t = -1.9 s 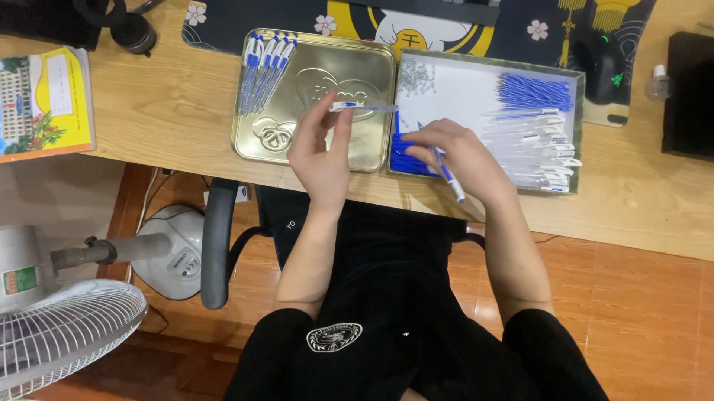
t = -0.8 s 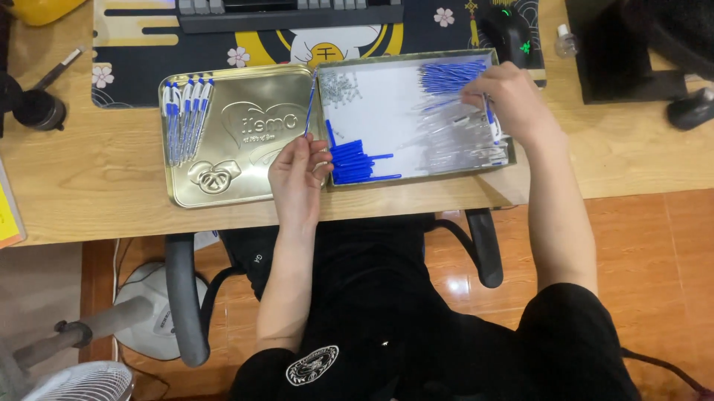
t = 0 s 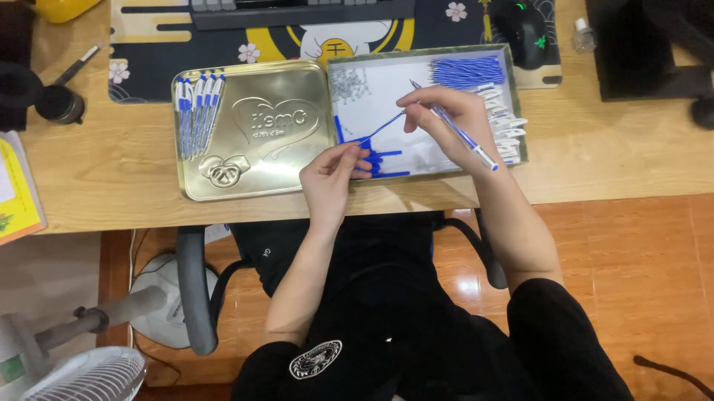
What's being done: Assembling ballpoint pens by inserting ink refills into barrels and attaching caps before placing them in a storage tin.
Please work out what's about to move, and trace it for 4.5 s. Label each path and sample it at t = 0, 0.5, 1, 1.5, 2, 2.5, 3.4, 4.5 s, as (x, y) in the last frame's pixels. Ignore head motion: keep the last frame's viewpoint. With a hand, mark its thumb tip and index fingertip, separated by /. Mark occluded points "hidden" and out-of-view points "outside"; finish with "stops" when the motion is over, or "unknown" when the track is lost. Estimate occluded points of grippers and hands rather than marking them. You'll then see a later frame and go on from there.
blue and white ballpoint pen: (457, 129) (385, 76) (443, 99) (492, 76) (426, 152) (390, 171) (375, 206) (413, 199)
blue ink refill: (385, 125) (292, 108) (402, 58) hidden hidden hidden hidden hidden
blue and white ballpoint pen: hidden hidden hidden hidden (252, 106) (330, 167) (326, 156) (331, 151)
left hand: (356, 146)/(360, 143) (277, 145)/(289, 144) (273, 115)/(266, 99) (222, 117)/(216, 102) (277, 129)/(261, 103) (321, 148)/(332, 137) (304, 164)/(298, 152) (330, 152)/(335, 138)
right hand: (406, 107)/(397, 103) (348, 55)/(357, 65) (402, 62)/(403, 55) (482, 43)/(479, 34) (378, 125)/(367, 119) (338, 131)/(324, 123) (330, 176)/(328, 166) (374, 175)/(376, 156)

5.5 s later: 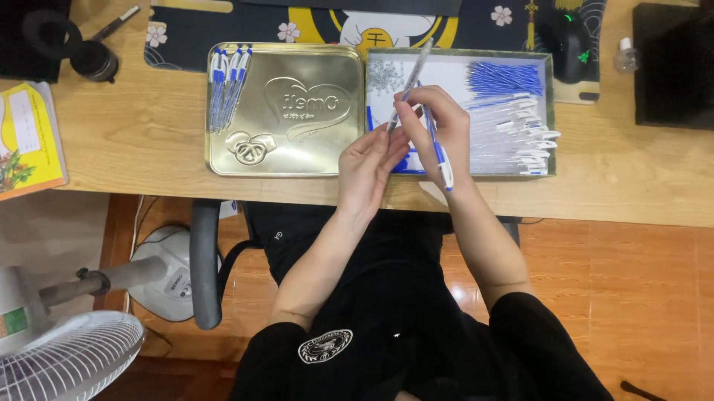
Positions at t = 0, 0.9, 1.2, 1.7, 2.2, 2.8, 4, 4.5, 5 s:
blue and white ballpoint pen: (437, 147) (566, 145) (561, 173) (525, 151) (410, 69) (472, 91) (533, 105) (495, 169) (456, 190)
blue and white ballpoint pen: (411, 85) (522, 117) (520, 141) hidden hidden hidden hidden hidden hidden
blue ink refill: hidden (379, 96) (382, 98) (428, 117) (324, 83) (421, 53) hidden hidden hidden
blue and white ballpoint pen: hidden hidden hidden hidden hidden hidden (276, 85) (340, 127) (366, 131)
left hand: (386, 132)/(391, 123) (371, 131)/(375, 127) (374, 132)/(378, 128) (395, 142)/(396, 138) (304, 121)/(307, 115) (339, 107)/(346, 99) (272, 109)/(274, 83) (346, 119)/(342, 99) (347, 133)/(343, 110)
right hand: (397, 103)/(397, 101) (537, 125)/(540, 118) (533, 152)/(541, 134) (478, 112)/(469, 94) (383, 66)/(391, 71) (411, 54)/(404, 63) (507, 67)/(501, 58) (442, 127)/(420, 120) (398, 157)/(396, 146)

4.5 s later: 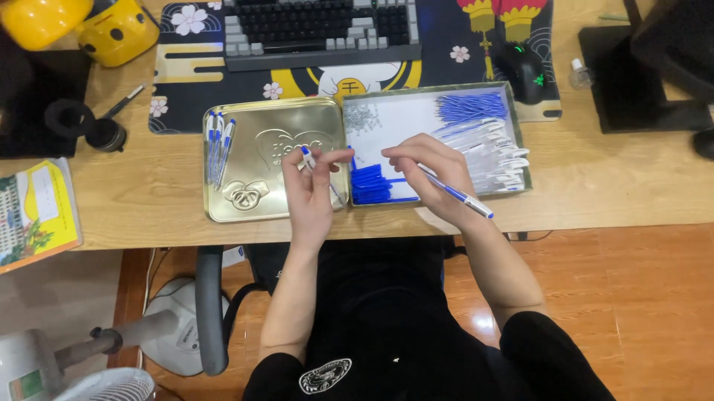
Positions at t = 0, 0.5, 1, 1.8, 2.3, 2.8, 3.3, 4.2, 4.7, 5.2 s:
blue and white ballpoint pen: (453, 192) (423, 214) (398, 223) (389, 229) (428, 228) (477, 232) (398, 211) (522, 139) (503, 167) (460, 179)
blue and white ballpoint pen: (317, 169) (340, 170) (348, 174) (353, 168) (367, 184) (382, 201) (296, 206) (443, 106) (466, 140) hidden
blue pen plunger: hidden hidden hidden hidden (377, 189) (422, 199) hidden hidden hidden hidden
blue ink refill: hidden hidden hidden hidden hidden hidden hidden (397, 162) (356, 144) (392, 156)
left hand: (320, 162)/(316, 145) (323, 173)/(318, 155) (334, 183)/(327, 162) (352, 176)/(349, 165) (351, 187)/(369, 167) (357, 208)/(380, 197) (284, 189)/(278, 169) (388, 184)/(395, 185) (352, 171)/(362, 175) (375, 179)/(375, 171)
right hand: (401, 160)/(383, 156) (368, 190)/(366, 181) (348, 185)/(344, 179) (337, 196)/(336, 178) (374, 197)/(382, 193) (463, 206)/(453, 195) (374, 181)/(367, 176) (465, 78)/(450, 79) (482, 147)/(475, 143) (404, 154)/(393, 142)

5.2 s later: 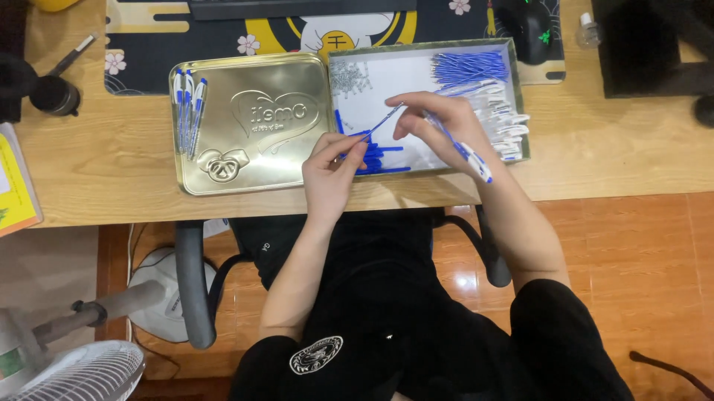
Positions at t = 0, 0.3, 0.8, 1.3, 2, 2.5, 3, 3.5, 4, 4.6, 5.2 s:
blue and white ballpoint pen: (460, 147) (406, 89) (390, 149) (465, 132) (512, 110) (516, 140) (444, 169) (458, 186) (461, 179) (394, 207) (390, 178)
blue ink refill: (384, 120) (314, 109) (337, 98) (417, 69) hidden hidden hidden hidden hidden hidden hidden
blue and white ballpoint pen: (187, 108) (187, 108) (187, 108) (187, 108) hidden hidden (347, 122) (392, 130) (381, 134) (355, 133) (269, 124)
blue pen plunger: hidden hidden hidden hidden hidden hidden hidden hidden hidden (367, 165) (349, 153)
left hand: (365, 146)/(365, 137) (305, 142)/(307, 133) (328, 129)/(335, 126) (334, 133)/(342, 123) (220, 126)/(212, 125) (202, 107)/(205, 98) (328, 123)/(317, 110) (363, 136)/(367, 118) (358, 149)/(365, 128) (365, 148)/(365, 132) (260, 123)/(242, 108)
right hand: (398, 118)/(385, 105) (363, 81)/(370, 91) (333, 121)/(329, 118) (411, 89)/(407, 71) (481, 60)/(477, 60) (473, 79)/(449, 72) (366, 148)/(366, 150) (395, 138)/(388, 145) (394, 130)/(390, 143) (360, 165)/(357, 160) (351, 157)/(353, 151)

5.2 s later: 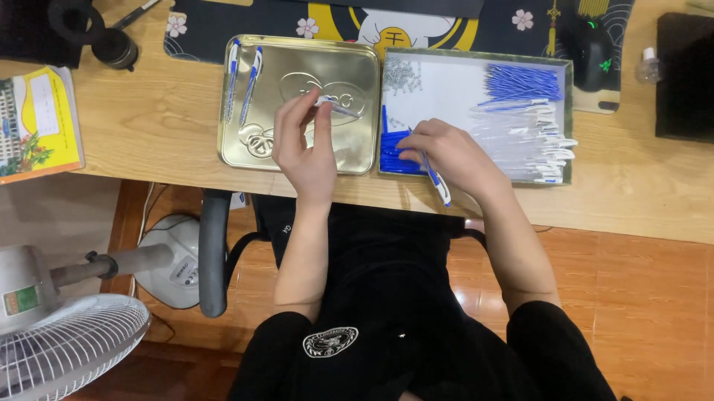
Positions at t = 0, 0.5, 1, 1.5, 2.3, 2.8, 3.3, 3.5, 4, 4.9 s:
blue and white ballpoint pen: (436, 180) (460, 147) (668, 105) (568, 155) (490, 71) (468, 96) (530, 90) (540, 96) (532, 103) (430, 170)
blue and white ballpoint pen: (338, 107) (438, 95) (584, 48) (531, 121) hidden hidden hidden hidden hidden hidden
blue ink refill: hidden hidden (447, 101) (414, 82) (377, 81) (391, 76) hidden hidden hidden hidden
blue and white ballpoint pen: (250, 85) (250, 85) (250, 85) (250, 85) (250, 85) (250, 85) (250, 85) (250, 85) (277, 89) (361, 122)
left hand: (326, 105)/(313, 88) (391, 119)/(396, 114) (417, 134)/(425, 133) (399, 121)/(405, 122) (359, 117)/(364, 116) (370, 112)/(376, 112) (304, 93)/(290, 76) (298, 99)/(279, 80) (267, 102)/(258, 71) (356, 121)/(355, 100)
right hand: (401, 154)/(403, 149) (423, 99)/(422, 96) (576, 28)/(570, 33) (546, 129)/(549, 121) (448, 54)/(450, 71) (418, 63)/(410, 68) (526, 63)/(519, 57) (536, 79)/(539, 63) (517, 76)/(523, 57) (382, 136)/(382, 129)

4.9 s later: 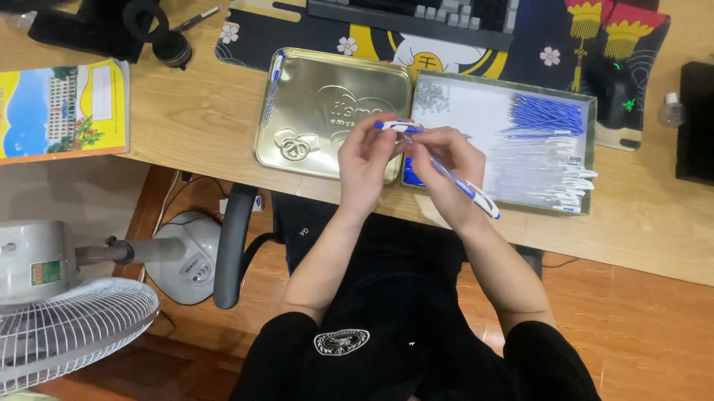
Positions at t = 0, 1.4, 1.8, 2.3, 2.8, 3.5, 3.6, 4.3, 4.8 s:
blue and white ballpoint pen: (457, 182) (575, 221) (474, 196) (498, 169) (639, 168) (555, 164) (538, 152) (493, 146) (569, 130)
blue and white ballpoint pen: (404, 128) (455, 125) (392, 106) (513, 109) (620, 72) hidden hidden hidden hidden
blue pen plunger: hidden (517, 168) (440, 169) hidden hidden hidden hidden hidden hidden
blue ink refill: hidden hidden hidden hidden (462, 123) (485, 131) (463, 132) (454, 105) hidden
left hand: (392, 131)/(392, 113) (424, 131)/(432, 119) (348, 116)/(340, 103) (433, 143)/(437, 136) (446, 153)/(451, 150) (447, 154)/(449, 148) (433, 152)/(434, 146) (425, 134)/(427, 130) (310, 94)/(286, 73)
right hand: (415, 146)/(416, 141) (523, 164)/(529, 163) (444, 169)/(440, 164) (473, 116)/(474, 113) (558, 119)/(569, 107) (517, 124)/(506, 114) (500, 107)/(488, 108) (445, 105)/(436, 103) (558, 105)/(560, 90)

